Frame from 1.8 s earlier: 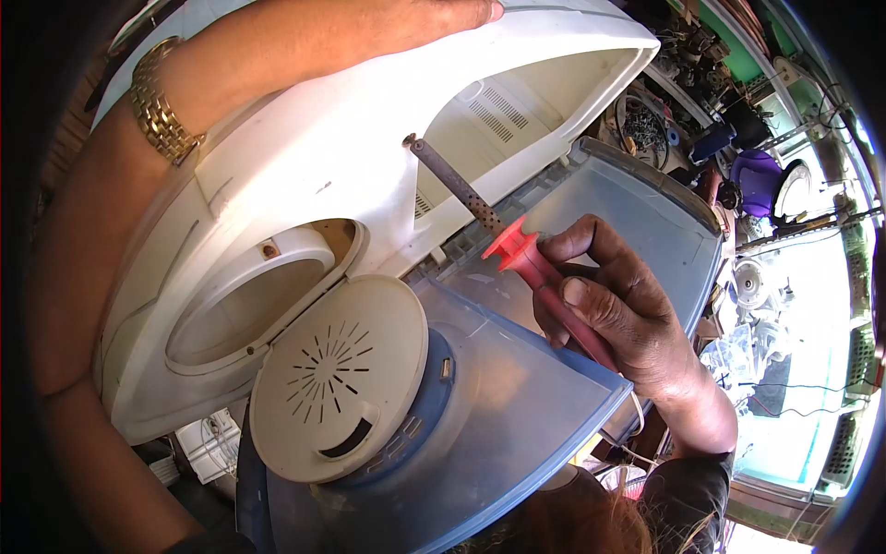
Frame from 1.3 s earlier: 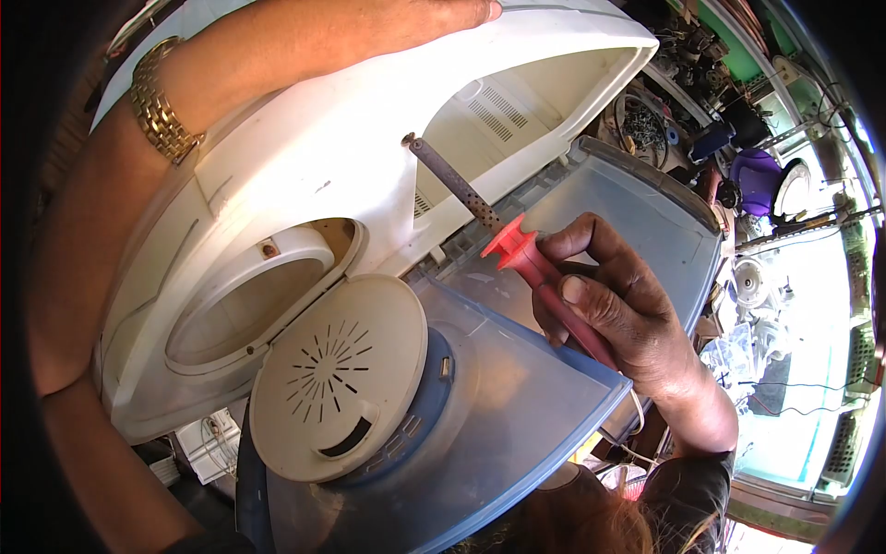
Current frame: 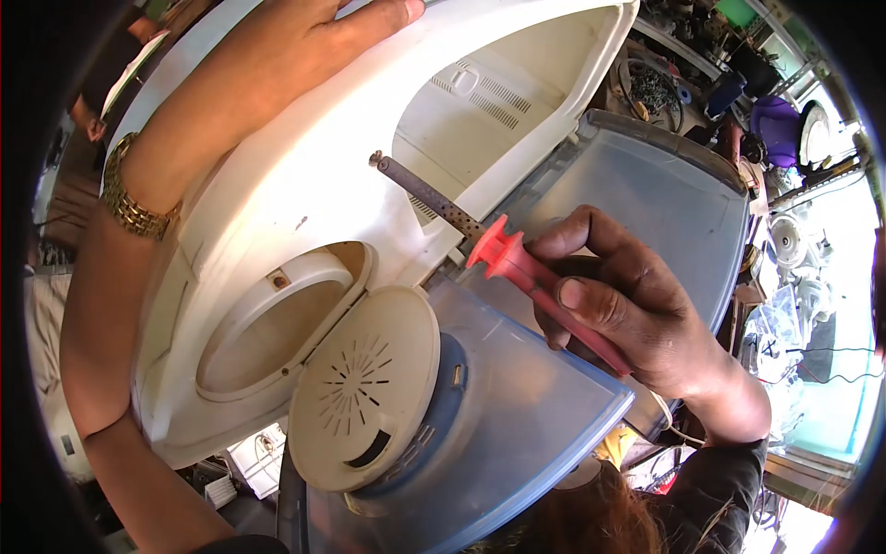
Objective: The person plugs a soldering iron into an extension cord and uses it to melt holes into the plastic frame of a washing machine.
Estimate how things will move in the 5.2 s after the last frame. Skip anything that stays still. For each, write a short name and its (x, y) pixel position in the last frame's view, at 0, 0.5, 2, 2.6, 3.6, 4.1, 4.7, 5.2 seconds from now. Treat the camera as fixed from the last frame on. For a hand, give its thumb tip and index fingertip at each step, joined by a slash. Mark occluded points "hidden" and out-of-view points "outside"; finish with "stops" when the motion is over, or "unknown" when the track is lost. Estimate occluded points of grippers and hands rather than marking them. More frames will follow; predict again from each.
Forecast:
red-handled soldering iron: (503, 253) (501, 252) (502, 257) (501, 254) (498, 254) (515, 268) (413, 181) (425, 184)
left hand: (411, 12)/outside (399, 14)/outside (417, 9)/outside (410, 13)/outside (404, 13)/outside (490, 197)/(527, 149) (497, 279)/(496, 245) (511, 271)/(503, 232)
right hand: (563, 288)/(532, 255) (560, 285)/(526, 253) (550, 291)/(529, 261) (551, 290)/(530, 260) (538, 281)/(521, 254) (544, 270)/(544, 244) (547, 285)/(559, 199) (605, 344)/(606, 313)

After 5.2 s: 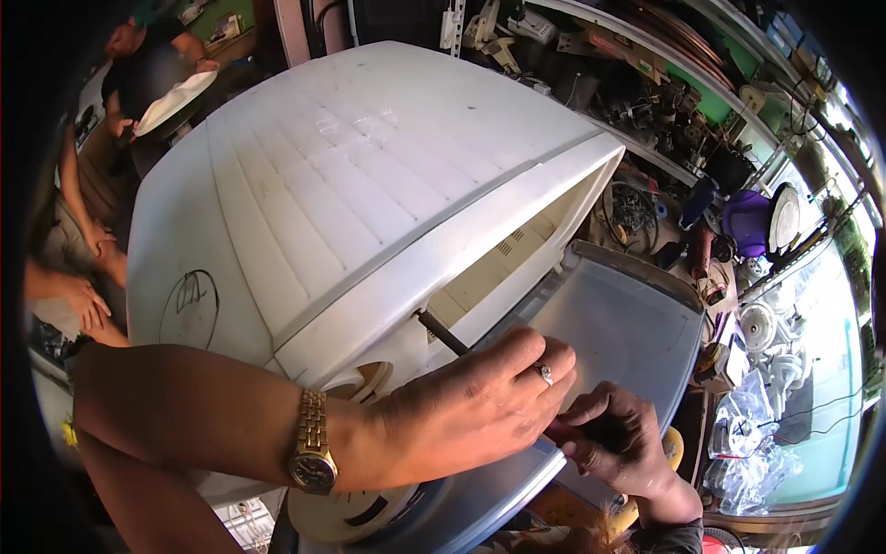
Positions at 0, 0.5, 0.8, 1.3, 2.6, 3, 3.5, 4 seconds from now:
red-handled soldering iron: (451, 341) (452, 344) (547, 426) (548, 426) (543, 436) (508, 421) stops
left hand: (505, 403)/(502, 380) (495, 414)/(489, 385) (493, 409)/(485, 379) (485, 405)/(495, 375) (488, 413)/(499, 389) (504, 389)/(495, 373) (511, 395)/(519, 386) (511, 386)/(534, 385)
right hand: (564, 447)/(565, 427) (556, 440)/(557, 425) (595, 437)/(604, 402) (733, 281)/(727, 274) (688, 343)/(686, 344) (591, 447)/(593, 446) (563, 452)/(560, 452) (551, 444)/(555, 434)

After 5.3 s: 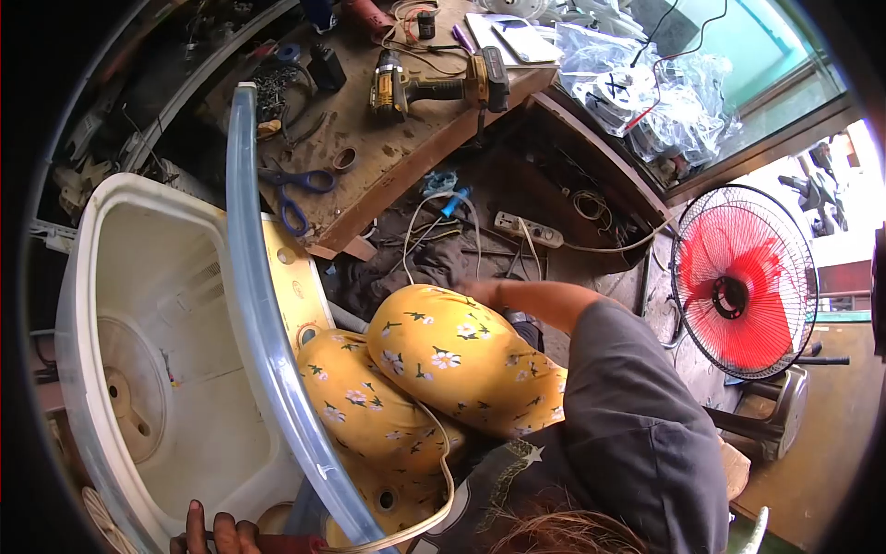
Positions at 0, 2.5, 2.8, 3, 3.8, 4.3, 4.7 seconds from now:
claw hammer: hidden hidden hidden hidden (472, 216) (537, 243) (548, 231)

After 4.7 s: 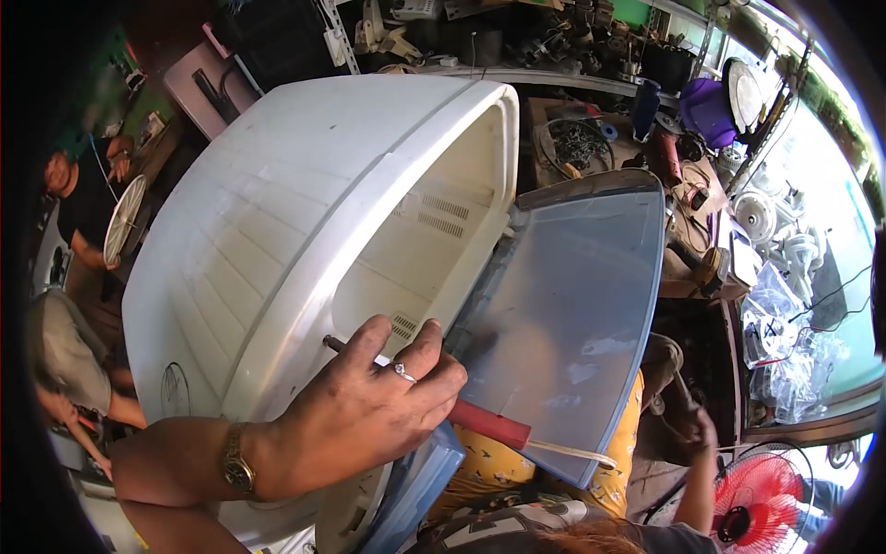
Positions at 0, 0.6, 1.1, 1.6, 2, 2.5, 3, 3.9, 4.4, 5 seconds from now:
red-handled soldering iron: (465, 415) (468, 416) (475, 417) (481, 417) (496, 425) (477, 414) (472, 417) (467, 418) (464, 412) (430, 386)
claw hammer: (680, 391) (773, 250) (376, 46) (186, 222) (188, 243) stops
left hand: (425, 403)/(417, 382) (421, 413)/(417, 387) (424, 414)/(419, 392) (423, 413)/(428, 386) (428, 413)/(430, 389) (421, 416)/(429, 384) (427, 405)/(417, 385) (421, 412)/(417, 385) (401, 379)/(414, 333) (102, 185)/(97, 145)
right hand: (698, 410)/(679, 406) (760, 310)/(733, 289) (429, 74)/(450, 113) (184, 233)/(209, 205) (218, 205)/(206, 164) (555, 227)/(550, 179) (610, 371)/(603, 322) (490, 439)/(477, 396) (481, 435)/(465, 403) (486, 435)/(483, 405)

